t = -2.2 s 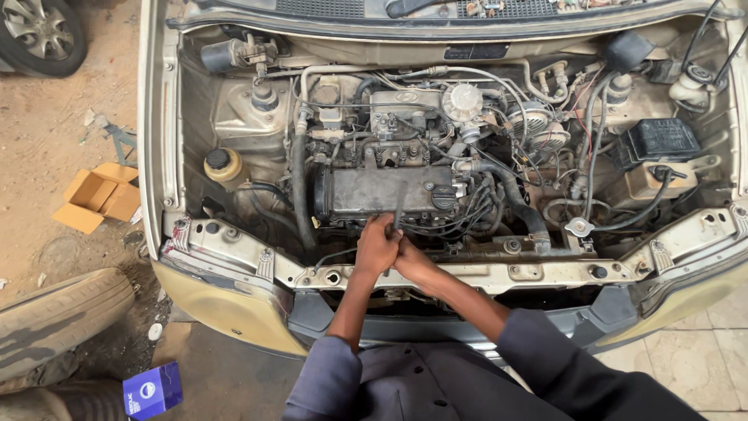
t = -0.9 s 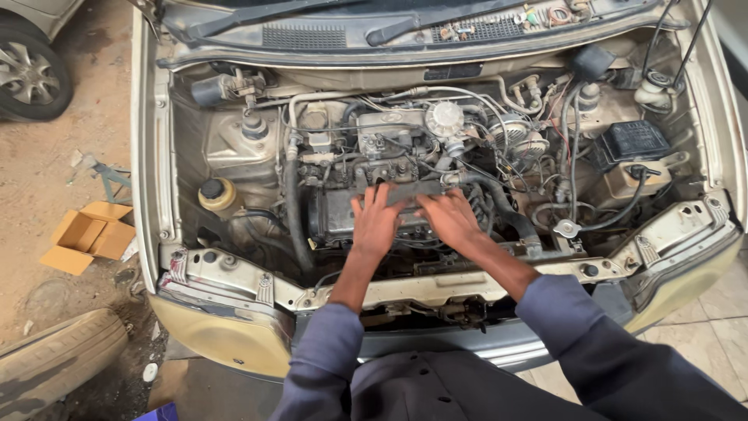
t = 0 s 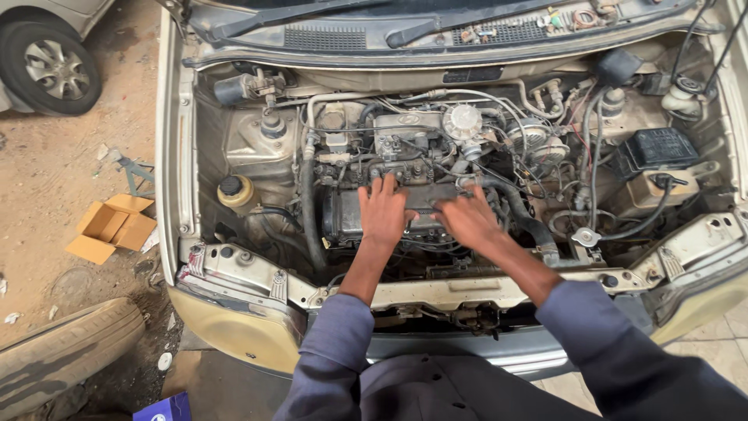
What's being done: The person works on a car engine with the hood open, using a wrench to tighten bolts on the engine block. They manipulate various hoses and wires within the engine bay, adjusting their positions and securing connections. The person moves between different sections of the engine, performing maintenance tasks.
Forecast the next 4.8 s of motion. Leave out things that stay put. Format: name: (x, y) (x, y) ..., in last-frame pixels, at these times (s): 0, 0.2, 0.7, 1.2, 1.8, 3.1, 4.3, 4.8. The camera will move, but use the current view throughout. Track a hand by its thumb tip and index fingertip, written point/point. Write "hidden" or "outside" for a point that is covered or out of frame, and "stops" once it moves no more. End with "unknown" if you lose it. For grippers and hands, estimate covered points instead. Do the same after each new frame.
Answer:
dark metal T-handle socket wrench: (422, 212) (420, 219) (421, 232) (433, 222) (423, 249) (443, 215) (433, 210) (416, 245)
left hand: (415, 217)/(405, 199) (414, 221)/(413, 194) (424, 233)/(430, 194) (418, 222)/(414, 192) (430, 234)/(451, 191) (411, 228)/(436, 202) (426, 218)/(416, 197) (430, 230)/(440, 193)
right hand: (433, 215)/(436, 211) (429, 239)/(434, 245) (442, 222)/(443, 220) (444, 237)/(450, 236) (422, 280)/(421, 275) (457, 218)/(449, 209) (443, 219)/(440, 200) (409, 276)/(415, 247)

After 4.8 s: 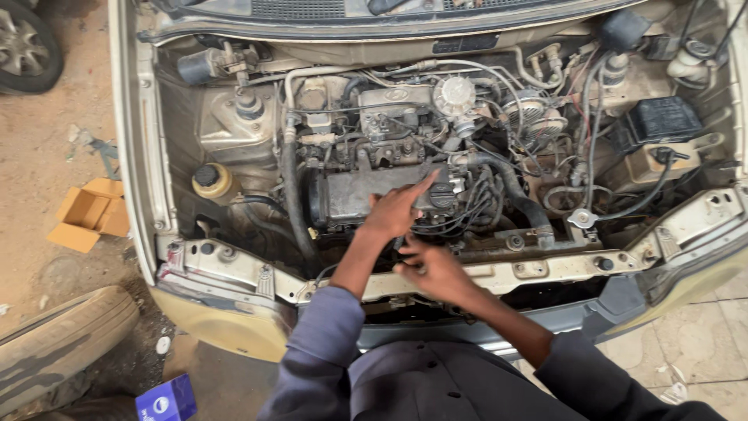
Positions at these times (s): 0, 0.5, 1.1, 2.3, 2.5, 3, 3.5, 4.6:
dark metal T-handle socket wrench: (406, 232) (424, 191) (403, 216) (398, 230) (393, 237) (402, 234) (407, 233) (397, 217)
left hand: (419, 215)/(429, 175) (406, 201)/(406, 184) (412, 204)/(395, 163) (420, 186)/(399, 144) (454, 197)/(448, 156) (427, 188)/(407, 154) (423, 170)/(422, 172) (393, 221)/(391, 224)
right hand: (399, 264)/(404, 234) (446, 205)/(444, 185) (433, 202)/(418, 184) (404, 258)/(412, 261) (384, 257)/(392, 263) (421, 235)/(425, 214) (416, 253)/(402, 233) (400, 226)/(407, 206)

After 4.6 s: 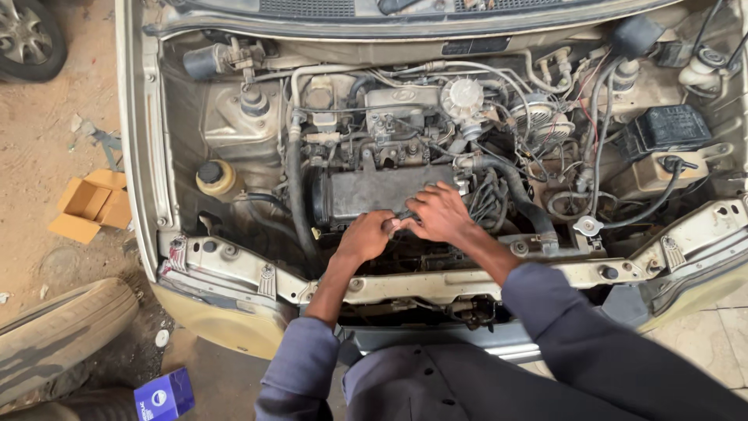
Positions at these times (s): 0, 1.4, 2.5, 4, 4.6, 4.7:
dark metal T-handle socket wrench: (400, 219) (412, 215) (414, 218) (420, 201) (416, 207) (416, 206)
left hand: (396, 223)/(394, 226) (402, 205)/(395, 208) (410, 218)/(398, 213) (417, 173)/(407, 176) (414, 175)/(405, 182) (415, 178)/(405, 185)
right hand: (402, 228)/(410, 208) (415, 226)/(421, 207) (407, 226)/(424, 221) (420, 207)/(433, 206) (412, 218)/(430, 202) (409, 222)/(422, 198)

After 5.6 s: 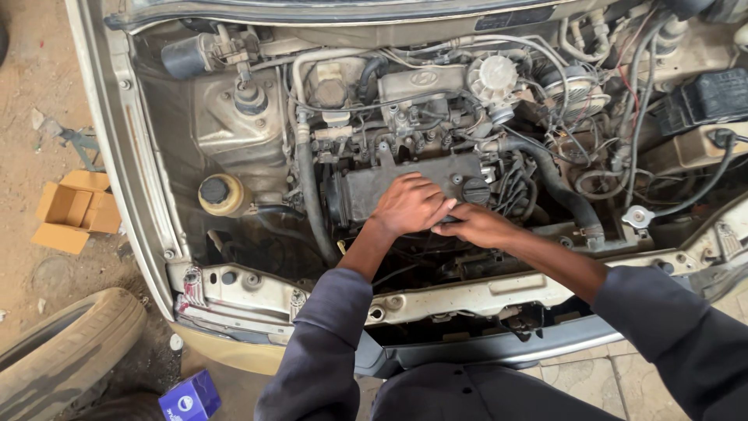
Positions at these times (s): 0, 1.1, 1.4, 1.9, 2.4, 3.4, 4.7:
dark metal T-handle socket wrench: (445, 219) (440, 206) (467, 173) (509, 178) (525, 173) (532, 170) (516, 182)
left hand: (453, 201)/(433, 205) (449, 181)/(436, 188) (474, 139)/(460, 143) (365, 251)/(371, 241) (360, 259)/(366, 248) (362, 262)/(366, 252) (484, 180)/(477, 173)
right hand: (434, 231)/(438, 226) (423, 216)/(430, 219) (467, 183)/(468, 199) (517, 187)/(518, 193) (526, 183)/(526, 189) (534, 179)/(530, 186) (543, 180)/(549, 181)

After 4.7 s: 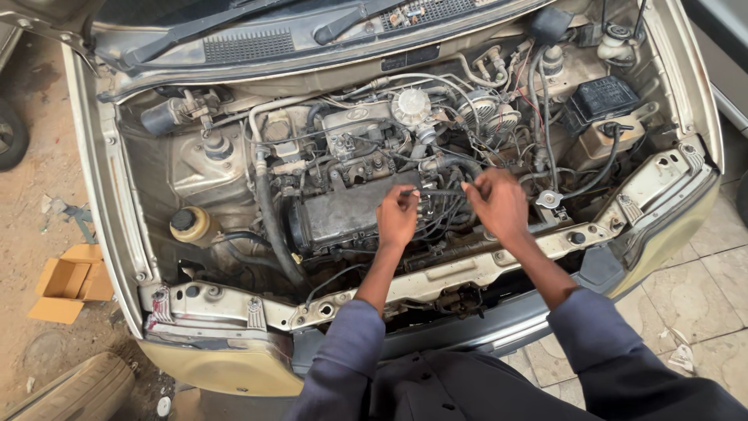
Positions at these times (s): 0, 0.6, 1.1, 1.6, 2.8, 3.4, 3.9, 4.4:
dark metal T-handle socket wrench: (444, 192) (458, 172) (450, 196) (463, 195) (461, 197) (470, 185) (452, 172) (443, 180)
left hand: (417, 194)/(412, 190) (441, 189)/(447, 170) (445, 188)/(441, 185) (422, 198)/(438, 186) (430, 194)/(437, 186) (433, 200)/(441, 163) (419, 192)/(425, 172) (401, 209)/(411, 188)
right hand: (463, 186)/(471, 188) (474, 185)/(470, 172) (453, 202)/(455, 190) (491, 199)/(495, 172) (479, 208)/(475, 174) (495, 204)/(494, 186) (483, 167)/(478, 155) (479, 170)/(470, 155)

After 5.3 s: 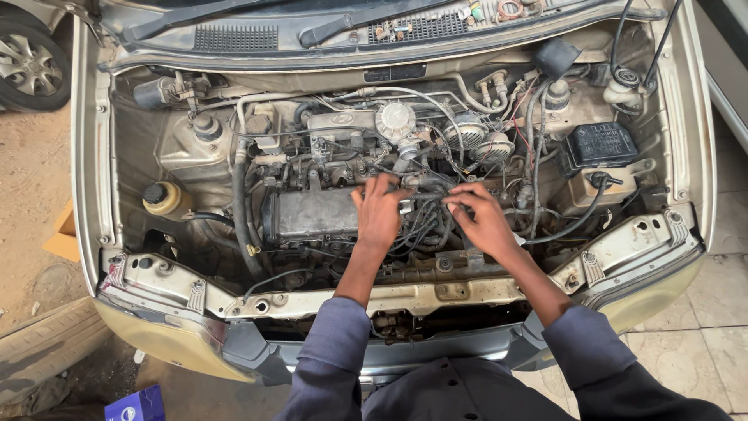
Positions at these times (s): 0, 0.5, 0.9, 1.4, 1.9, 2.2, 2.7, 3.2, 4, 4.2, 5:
dark metal T-handle socket wrench: (425, 196) (419, 200) (415, 201) (414, 212) (412, 199) (411, 203) (401, 201) (408, 204) (400, 197) stops
left hand: (389, 211)/(409, 193) (403, 210)/(402, 200) (387, 211)/(401, 198) (404, 205)/(394, 189) (391, 212)/(407, 197) (405, 209)/(404, 202) (388, 210)/(396, 198) (404, 211)/(402, 183) (415, 221)/(408, 213) (389, 210)/(385, 200) (413, 211)/(429, 197)
right hand: (452, 209)/(445, 201) (447, 209)/(440, 201) (435, 210)/(424, 178) (427, 217)/(424, 215) (432, 186)/(424, 174) (425, 187)/(418, 180) (414, 209)/(409, 198) (425, 205)/(421, 202) (413, 186)/(388, 195) (427, 192)/(412, 188) (405, 187)/(392, 192)

